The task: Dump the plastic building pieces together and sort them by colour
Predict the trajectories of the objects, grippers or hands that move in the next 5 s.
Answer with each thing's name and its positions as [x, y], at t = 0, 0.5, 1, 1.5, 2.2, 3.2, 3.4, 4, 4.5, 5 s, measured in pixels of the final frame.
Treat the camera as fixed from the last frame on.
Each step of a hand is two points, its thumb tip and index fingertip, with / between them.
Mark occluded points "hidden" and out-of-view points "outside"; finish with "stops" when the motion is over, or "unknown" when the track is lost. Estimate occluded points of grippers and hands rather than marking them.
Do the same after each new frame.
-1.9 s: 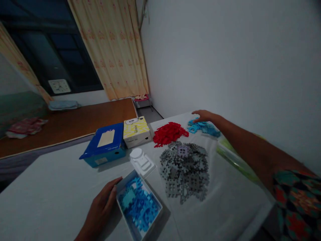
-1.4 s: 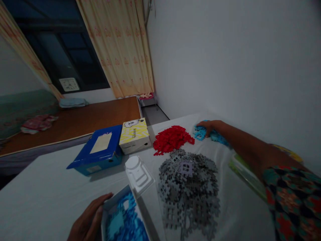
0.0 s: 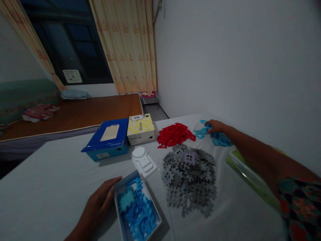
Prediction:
handful of blue building pieces: [205, 129] [164, 149] [132, 201] [133, 208] hidden hidden hidden hidden hidden hidden
handful of blue building pieces: [221, 140] [221, 140] [221, 140] [221, 140] [222, 138] [220, 140] [219, 140] [205, 136] [126, 198] [124, 213]
left hand: [114, 189]/[120, 179] [116, 188]/[124, 178] [115, 192]/[125, 178] [122, 199]/[130, 190] [111, 188]/[117, 178] [114, 188]/[119, 179] [115, 189]/[120, 180] [116, 189]/[123, 181] [111, 193]/[123, 176] [117, 200]/[130, 188]
right hand: [208, 131]/[205, 125] [167, 154]/[157, 143] [132, 199]/[124, 185] [149, 217]/[142, 215] [215, 143]/[212, 126] unknown

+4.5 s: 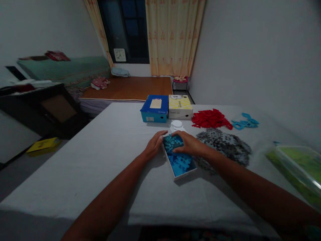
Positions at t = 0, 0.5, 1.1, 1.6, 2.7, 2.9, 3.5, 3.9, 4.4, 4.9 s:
handful of blue building pieces: [174, 143] [175, 148] [180, 153] [180, 154] hidden hidden hidden hidden hidden hidden
handful of blue building pieces: [244, 123] [244, 123] [244, 123] [244, 123] [241, 122] [243, 126] [243, 126] [240, 128] [243, 129] [249, 129]
left hand: [162, 138]/[168, 132] [167, 142]/[174, 139] [168, 144]/[174, 141] [175, 147]/[181, 137] unknown
right hand: [173, 152]/[169, 135] [181, 160]/[171, 148] [206, 166]/[201, 157] [182, 155]/[177, 147] [244, 119]/[246, 119] [262, 132]/[264, 130] [245, 127]/[244, 122] [236, 127]/[234, 123] [240, 130]/[239, 124] [250, 129]/[246, 124]

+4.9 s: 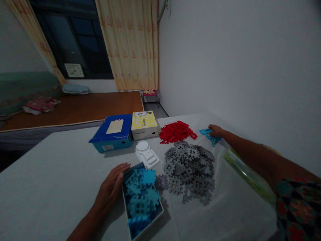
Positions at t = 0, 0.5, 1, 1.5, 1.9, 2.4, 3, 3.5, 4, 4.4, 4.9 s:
handful of blue building pieces: [211, 135] [194, 132] [139, 184] [141, 191] [140, 190] [144, 187] [138, 197] hidden hidden hidden hidden
small bunch of blue building pieces: hidden [208, 144] [208, 144] [208, 144] [208, 144] [208, 144] [208, 144] [208, 144] [204, 132] [203, 133] [185, 131]
left hand: [123, 175]/[130, 168] [126, 178]/[135, 168] [122, 181]/[128, 163] [134, 183]/[137, 165] [129, 176]/[137, 163] [124, 176]/[130, 160] [127, 176]/[138, 163] [113, 172]/[121, 160] [121, 173]/[122, 160] [117, 170]/[125, 162] [120, 174]/[132, 163]
right hand: [211, 135]/[208, 131] [189, 134]/[188, 130] [131, 187]/[125, 175] [140, 174]/[137, 164] [148, 205]/[140, 190] [139, 171]/[136, 170] [136, 223]/[134, 185] [194, 129]/[189, 124] [208, 139]/[206, 136] [205, 137]/[201, 133] [185, 139]/[183, 132]

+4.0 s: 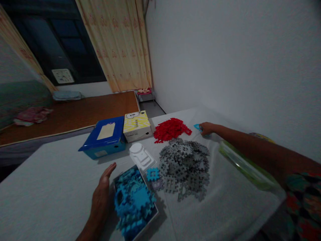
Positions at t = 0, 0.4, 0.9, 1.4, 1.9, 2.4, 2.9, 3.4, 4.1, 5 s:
small bunch of blue building pieces: [199, 127] [197, 128] [178, 129] [128, 189] hidden hidden hidden hidden hidden hidden
square blue building piece: [153, 174] [153, 174] [153, 174] [154, 174] [156, 173] [154, 176] [145, 177] hidden hidden hidden
left hand: [113, 180]/[114, 165] [108, 177]/[117, 167] [109, 182]/[123, 169] [110, 186]/[125, 170] [112, 188]/[126, 171] [100, 189]/[119, 170] [127, 187]/[130, 172] [112, 180]/[119, 171] [115, 178]/[120, 170] [119, 184]/[125, 178]
right hand: [202, 134]/[200, 130] [200, 132]/[195, 128] [177, 137]/[175, 130] [131, 203]/[121, 195] [158, 180]/[150, 171] [158, 184]/[151, 175] [150, 183]/[140, 174] [141, 171]/[142, 169] [136, 172]/[138, 171] [156, 187]/[144, 172]

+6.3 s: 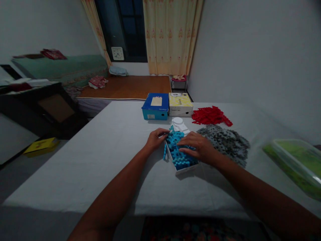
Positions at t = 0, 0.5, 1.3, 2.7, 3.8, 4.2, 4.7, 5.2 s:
narrow blue building piece: [165, 153] [165, 153] [159, 151] hidden hidden hidden hidden hidden
left hand: [169, 135]/[170, 133] [176, 143]/[178, 138] [155, 124]/[160, 124] [173, 136]/[179, 129] [176, 136]/[180, 133] [174, 135]/[177, 128] [178, 138]/[179, 130] [167, 131]/[169, 124]
right hand: [180, 151]/[177, 147] [190, 133]/[186, 135] [159, 146]/[160, 149] [192, 130]/[184, 125] [179, 158]/[177, 139] [184, 133]/[178, 128] [180, 139]/[174, 130] [182, 123]/[182, 117]

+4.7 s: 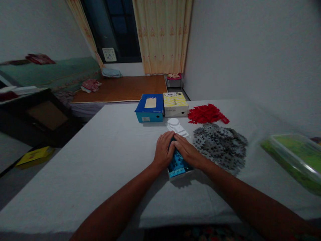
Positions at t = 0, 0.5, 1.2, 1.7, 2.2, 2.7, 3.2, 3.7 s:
white rectangular box: [179, 161] [179, 161] [179, 161] [179, 161] [179, 163] [175, 162] [172, 166] [172, 166]
white moulded plastic lid: [177, 127] [176, 128] [176, 163] [175, 153] [175, 155] [175, 153] [174, 157] [177, 156]
left hand: [174, 142]/[175, 133] [162, 135]/[164, 127] [153, 130]/[157, 126] [156, 132]/[161, 128] [161, 135]/[166, 132] [158, 136]/[165, 136] [154, 144]/[160, 143] [154, 147]/[158, 145]
right hand: [175, 143]/[170, 133] [177, 125]/[178, 119] [178, 164]/[172, 142] [170, 152]/[170, 138] [173, 146]/[175, 136] [180, 183]/[197, 149] [180, 185]/[196, 150] [189, 187]/[204, 151]

